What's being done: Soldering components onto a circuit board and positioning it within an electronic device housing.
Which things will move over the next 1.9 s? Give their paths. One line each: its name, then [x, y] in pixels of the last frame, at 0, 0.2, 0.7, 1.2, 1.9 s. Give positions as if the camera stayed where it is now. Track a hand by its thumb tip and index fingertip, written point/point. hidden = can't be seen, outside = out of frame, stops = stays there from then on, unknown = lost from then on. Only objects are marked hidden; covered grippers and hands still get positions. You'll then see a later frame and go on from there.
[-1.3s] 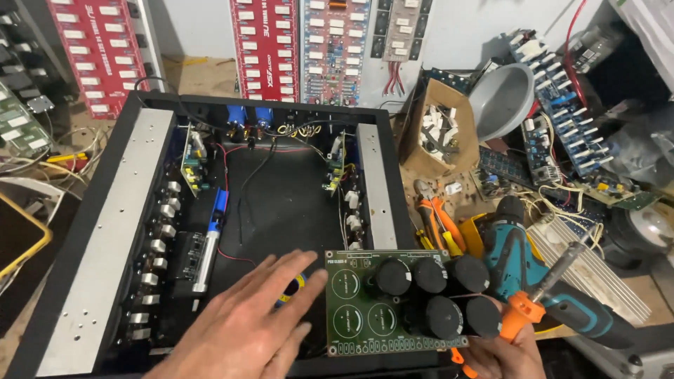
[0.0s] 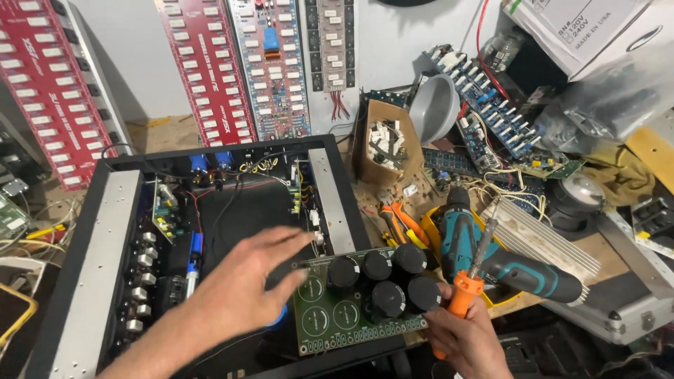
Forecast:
green circuit board with black capacitors: [363, 299] [363, 296] [362, 285] [345, 300] [342, 318]
orange-handled soldering iron: [467, 286] [469, 288] [482, 260] [469, 246] [455, 253]
left hand: [306, 280]/[312, 235] [298, 328]/[292, 261] [300, 321]/[306, 294] [263, 360]/[285, 316] [262, 349]/[260, 348]
right hand: [426, 307]/[421, 294] [422, 311]/[422, 296] [433, 283]/[435, 278] [427, 269]/[435, 272] [419, 283]/[432, 277]

